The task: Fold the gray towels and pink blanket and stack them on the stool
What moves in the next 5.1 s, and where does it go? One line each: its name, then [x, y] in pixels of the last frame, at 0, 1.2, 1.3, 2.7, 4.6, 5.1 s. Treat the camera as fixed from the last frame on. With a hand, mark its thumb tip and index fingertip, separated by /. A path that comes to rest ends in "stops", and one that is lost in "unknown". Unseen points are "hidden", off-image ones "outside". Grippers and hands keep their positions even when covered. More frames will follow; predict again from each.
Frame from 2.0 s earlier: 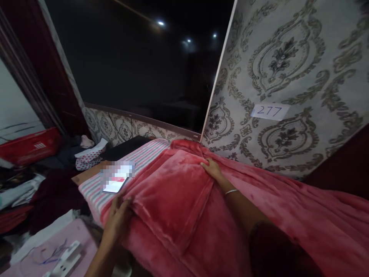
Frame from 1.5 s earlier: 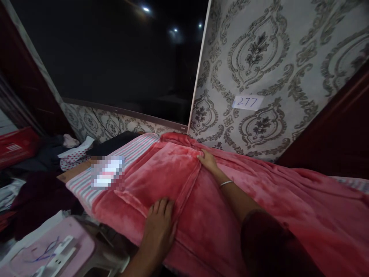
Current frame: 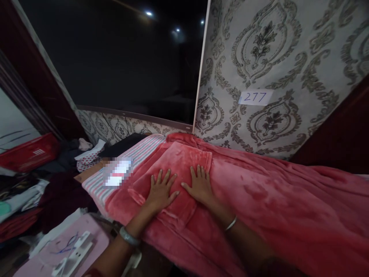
pink fleece blanket: [242, 200] [239, 193] [239, 190] [267, 219] [258, 206] [249, 201]
left hand: [176, 192]/[175, 175] [192, 154]/[191, 148] [192, 156]/[191, 150] [166, 185]/[165, 171] [228, 198]/[228, 184] [224, 197]/[226, 185]
right hand: [181, 183]/[191, 167] [196, 163]/[202, 154] [196, 166]/[202, 157] [189, 216]/[190, 193] unknown

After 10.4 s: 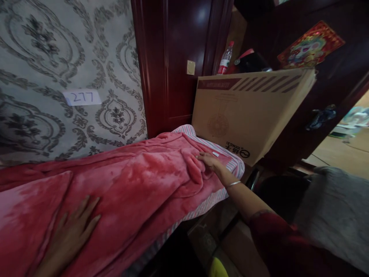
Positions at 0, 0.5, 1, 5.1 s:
pink fleece blanket: [115, 192] [115, 193] [121, 185] [168, 173]
left hand: [94, 214]/[97, 200] [187, 185]/[192, 176] [192, 183]/[195, 184] [183, 128]/[184, 129]
right hand: [194, 155]/[193, 152] [207, 143]/[204, 146] [217, 161]/[215, 160] [229, 172]/[229, 176]

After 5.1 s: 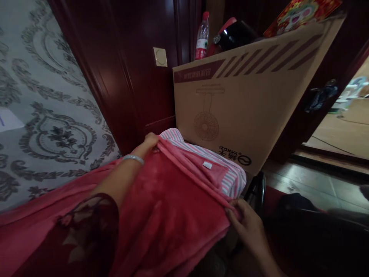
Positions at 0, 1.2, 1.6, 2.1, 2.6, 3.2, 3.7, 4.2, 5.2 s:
pink fleece blanket: [135, 223] [143, 223] [138, 225] [94, 264] outside outside outside outside outside
left hand: [160, 141]/[162, 142] [160, 155]/[158, 154] [156, 156]/[154, 156] unknown
right hand: [227, 206]/[228, 210] [219, 192]/[223, 197] [219, 192]/[222, 194] [220, 194]/[223, 196] [222, 198]/[227, 200] [219, 195]/[221, 186] [222, 198]/[222, 190] [224, 195]/[224, 187] [218, 190]/[222, 188]

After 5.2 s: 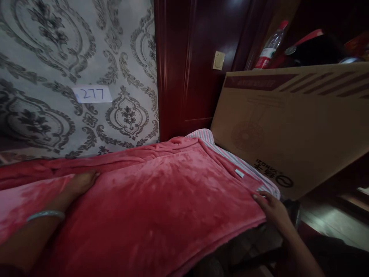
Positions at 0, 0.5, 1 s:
pink fleece blanket: [121, 212] [131, 209] [165, 200]
left hand: [97, 173]/[97, 179] [129, 161]/[125, 167] unknown
right hand: [253, 195]/[255, 196] [253, 200]/[252, 206] [257, 205]/[248, 208]

